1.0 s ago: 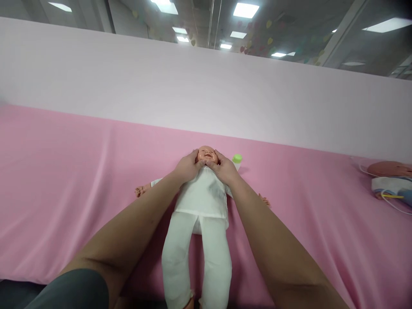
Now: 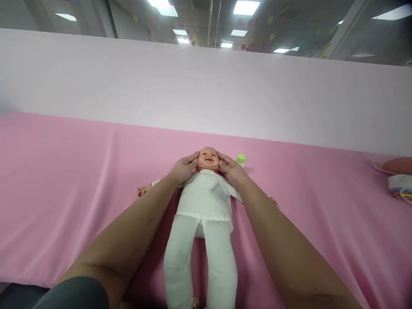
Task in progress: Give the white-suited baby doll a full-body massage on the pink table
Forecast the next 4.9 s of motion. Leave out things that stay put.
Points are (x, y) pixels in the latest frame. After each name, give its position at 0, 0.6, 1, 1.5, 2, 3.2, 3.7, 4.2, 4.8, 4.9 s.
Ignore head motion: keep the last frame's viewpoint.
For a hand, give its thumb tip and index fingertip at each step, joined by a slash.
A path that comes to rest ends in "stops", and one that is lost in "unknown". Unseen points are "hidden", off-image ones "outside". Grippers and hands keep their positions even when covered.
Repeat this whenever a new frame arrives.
left hand: (201, 159)/(200, 152) (208, 167)/(198, 152) (204, 164)/(199, 151) stops
right hand: (217, 160)/(215, 152) (208, 168)/(215, 151) (213, 165)/(216, 151) (210, 164)/(215, 151) (209, 165)/(215, 150) (211, 165)/(214, 150) (212, 161)/(214, 150) (208, 165)/(216, 150) (213, 159)/(214, 151) (209, 163)/(213, 152)

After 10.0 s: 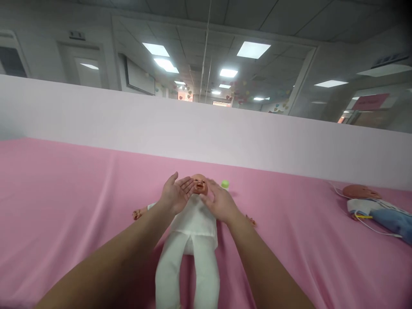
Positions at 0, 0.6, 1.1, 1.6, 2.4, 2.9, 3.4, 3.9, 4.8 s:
left hand: (180, 173)/(191, 177) (160, 182)/(177, 184) (171, 186)/(190, 189) (162, 183)/(182, 185) (159, 181)/(180, 182) (163, 183)/(185, 185) (164, 183)/(185, 185) (158, 180)/(179, 182) (154, 179)/(175, 181)
right hand: (201, 198)/(204, 181) (150, 254)/(164, 206) (158, 239)/(170, 200) (157, 247)/(162, 209) (161, 238)/(162, 211) (162, 237)/(170, 201) (153, 259)/(164, 205) (157, 246)/(167, 207) (155, 255)/(164, 210)

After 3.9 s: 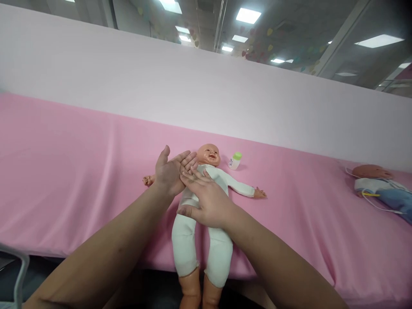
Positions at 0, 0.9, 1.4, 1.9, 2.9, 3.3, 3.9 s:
left hand: (166, 145)/(189, 150) (162, 143)/(185, 148) (178, 150)/(199, 156) (172, 143)/(189, 150) (211, 185)/(211, 173) (209, 178)/(209, 169) (207, 188)/(202, 173)
right hand: (173, 212)/(179, 174) (171, 220)/(176, 177) (174, 208)/(185, 168) (203, 197)/(203, 179) (233, 199)/(223, 186) (215, 227)/(204, 189) (214, 185)/(218, 170)

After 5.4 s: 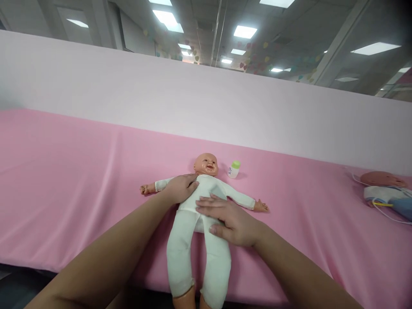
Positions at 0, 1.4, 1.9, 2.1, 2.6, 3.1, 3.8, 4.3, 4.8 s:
left hand: (199, 182)/(200, 177) (217, 207)/(219, 191) (201, 182)/(204, 177) (198, 181)/(200, 176) (198, 183)/(199, 176) (198, 185)/(196, 182) (214, 200)/(214, 186) (205, 186)/(204, 178) (201, 188)/(202, 179)
right hand: (207, 231)/(193, 209) (217, 198)/(218, 182) (218, 201)/(219, 185) (218, 208)/(216, 191) (206, 208)/(203, 186) (215, 193)/(217, 182) (216, 194)/(221, 181) (217, 208)/(212, 189) (207, 207)/(205, 185)

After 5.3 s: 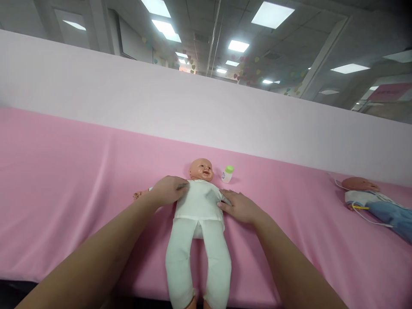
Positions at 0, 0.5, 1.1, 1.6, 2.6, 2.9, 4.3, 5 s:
left hand: (186, 190)/(189, 188) (156, 191)/(153, 186) (159, 174)/(155, 170) (156, 175)/(156, 170) stops
right hand: (219, 204)/(216, 194) (251, 209)/(251, 206) (249, 189)/(248, 182) (245, 191)/(243, 188) (244, 190)/(245, 191) (244, 185)/(244, 191) (242, 189)/(240, 188) (243, 188)/(243, 193)

